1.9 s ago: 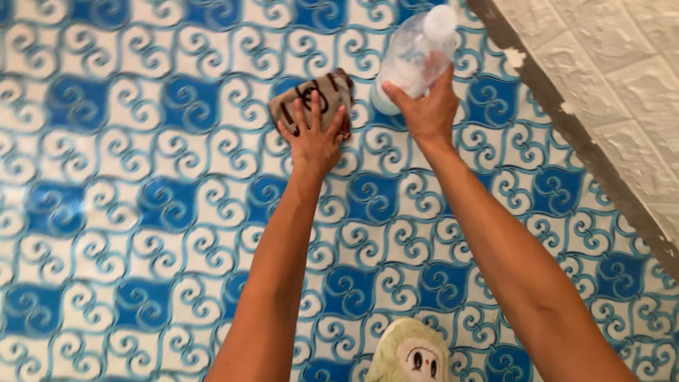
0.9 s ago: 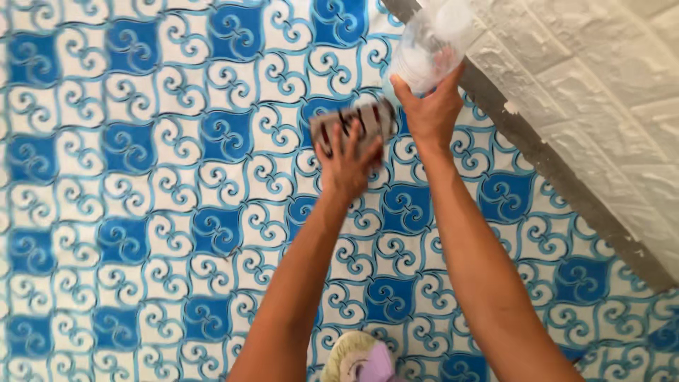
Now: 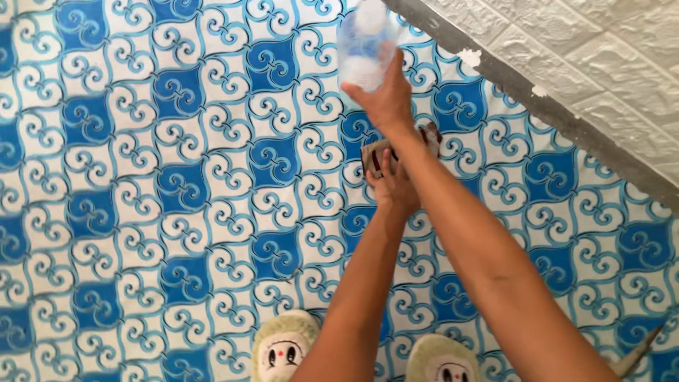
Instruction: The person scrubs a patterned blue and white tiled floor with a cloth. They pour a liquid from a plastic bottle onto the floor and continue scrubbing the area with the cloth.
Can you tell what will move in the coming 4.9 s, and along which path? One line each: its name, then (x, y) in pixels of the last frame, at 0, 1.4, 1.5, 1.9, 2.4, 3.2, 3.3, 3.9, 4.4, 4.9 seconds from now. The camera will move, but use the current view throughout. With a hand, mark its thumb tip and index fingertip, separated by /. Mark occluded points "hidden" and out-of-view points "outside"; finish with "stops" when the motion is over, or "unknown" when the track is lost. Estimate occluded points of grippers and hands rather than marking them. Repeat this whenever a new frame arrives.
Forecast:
brown patterned cloth: (397, 152) (437, 73) (438, 71) (441, 126) (453, 150) (459, 138) (449, 156) (421, 132) (439, 72) (472, 177)
left hand: (426, 192)/(421, 162) (420, 95)/(423, 65) (422, 92)/(426, 61) (422, 146)/(429, 117) (435, 162)/(441, 137) (442, 157)/(446, 131) (431, 176)/(434, 149) (405, 151)/(405, 123) (424, 94)/(428, 66) (452, 195)/(457, 169)
right hand: (346, 84)/(388, 43) (431, 91)/(440, 63) (433, 89)/(442, 61) (432, 142)/(446, 118) (439, 158)/(460, 138) (444, 157)/(462, 134) (434, 174)/(452, 150) (407, 146)/(411, 120) (427, 90)/(435, 66) (456, 192)/(469, 170)

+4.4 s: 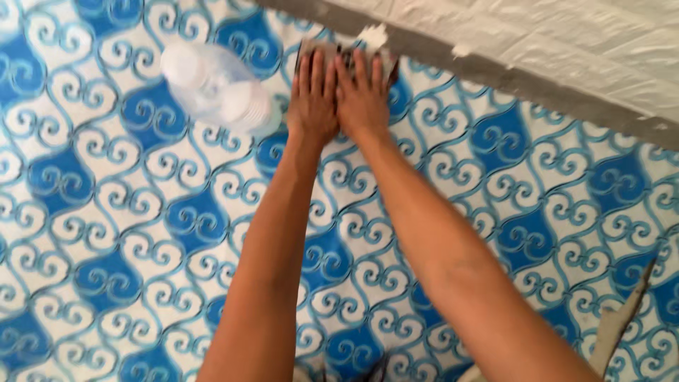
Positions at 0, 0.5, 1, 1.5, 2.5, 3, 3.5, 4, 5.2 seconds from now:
brown patterned cloth: (346, 64) (417, 170) (426, 150) (424, 180) (426, 194) (419, 163) (412, 157) (412, 147) (331, 8)
left hand: (338, 93)/(332, 60) (402, 195)/(400, 165) (408, 176)/(410, 143) (396, 210)/(405, 177) (415, 188)/(414, 173) (362, 145)/(359, 131) (422, 170)/(403, 144) (390, 135)/(396, 123) (367, 159)/(341, 103)
right hand: (340, 88)/(339, 58) (405, 192)/(411, 164) (413, 169)/(419, 140) (413, 208)/(414, 181) (451, 180)/(433, 173) (476, 158)/(463, 158) (456, 153)/(439, 149) (447, 118)/(425, 114) (295, 28)/(292, 1)

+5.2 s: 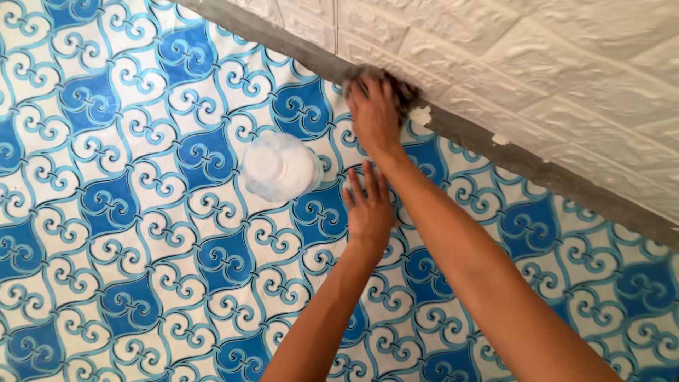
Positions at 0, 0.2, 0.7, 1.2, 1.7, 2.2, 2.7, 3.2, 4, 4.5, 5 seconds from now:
brown patterned cloth: (384, 91) (367, 78) (464, 124) (492, 142) (597, 194) outside outside outside (678, 240) (639, 245) (645, 242)
left hand: (395, 224)/(378, 171) (393, 211)/(378, 166) (401, 169)/(402, 160) (476, 179)/(487, 140) (550, 238)/(577, 200) (545, 263)/(564, 231) (542, 262)/(554, 227) (541, 263)/(559, 230) (543, 263)/(561, 229) (575, 271)/(587, 248) (636, 292)/outside
right hand: (348, 104)/(350, 82) (334, 86)/(328, 66) (440, 139)/(435, 114) (476, 164)/(483, 141) (589, 212)/(592, 196) outside outside outside (670, 257)/(677, 237) outside outside

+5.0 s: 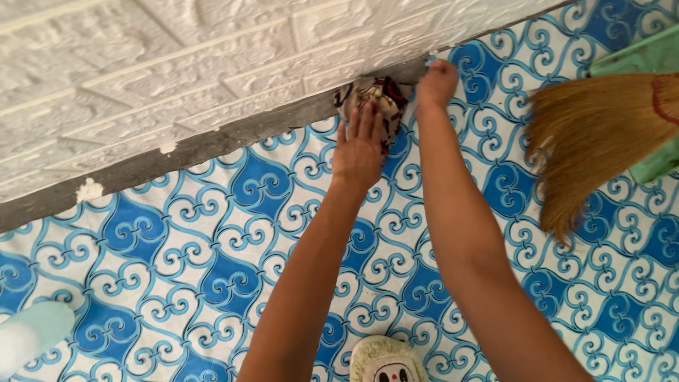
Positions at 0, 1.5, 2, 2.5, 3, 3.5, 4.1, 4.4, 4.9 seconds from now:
brown patterned cloth: (375, 104) (461, 56) (370, 88) (257, 204) (255, 223) (251, 208) (221, 230) (221, 220) (202, 219)
left hand: (376, 160)/(378, 110) (313, 184)/(320, 163) (260, 216)/(265, 201) (229, 259)/(229, 242) (214, 249)/(191, 206) (209, 247)/(206, 236) (156, 273)/(143, 267) (108, 321)/(68, 340) (172, 292)/(164, 285)
right hand: (439, 59)/(436, 62) (462, 70)/(468, 52) (354, 103)/(358, 89) (240, 219)/(239, 199) (200, 225)/(199, 214) (251, 179)/(254, 169) (206, 269)/(181, 256) (194, 269)/(165, 244) (202, 245)/(184, 235)

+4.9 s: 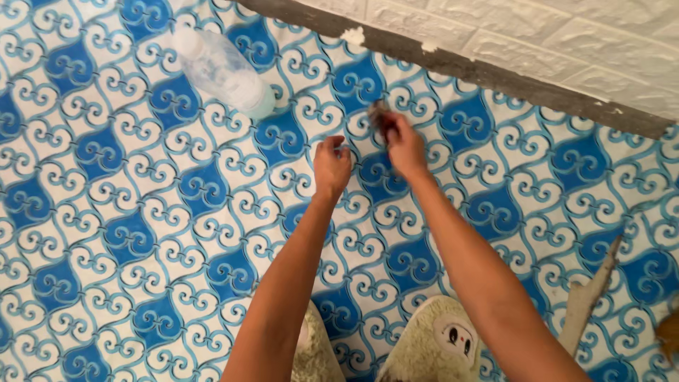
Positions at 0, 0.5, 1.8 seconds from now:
brown patterned cloth: (382, 119) (398, 146) (378, 105)
clear plastic bottle: (224, 72) (224, 72) (287, 114)
left hand: (345, 147)/(340, 139) (352, 149)/(348, 139) (288, 136)/(278, 81)
right hand: (391, 131)/(386, 115) (425, 123)/(408, 116) (361, 123)/(348, 106)

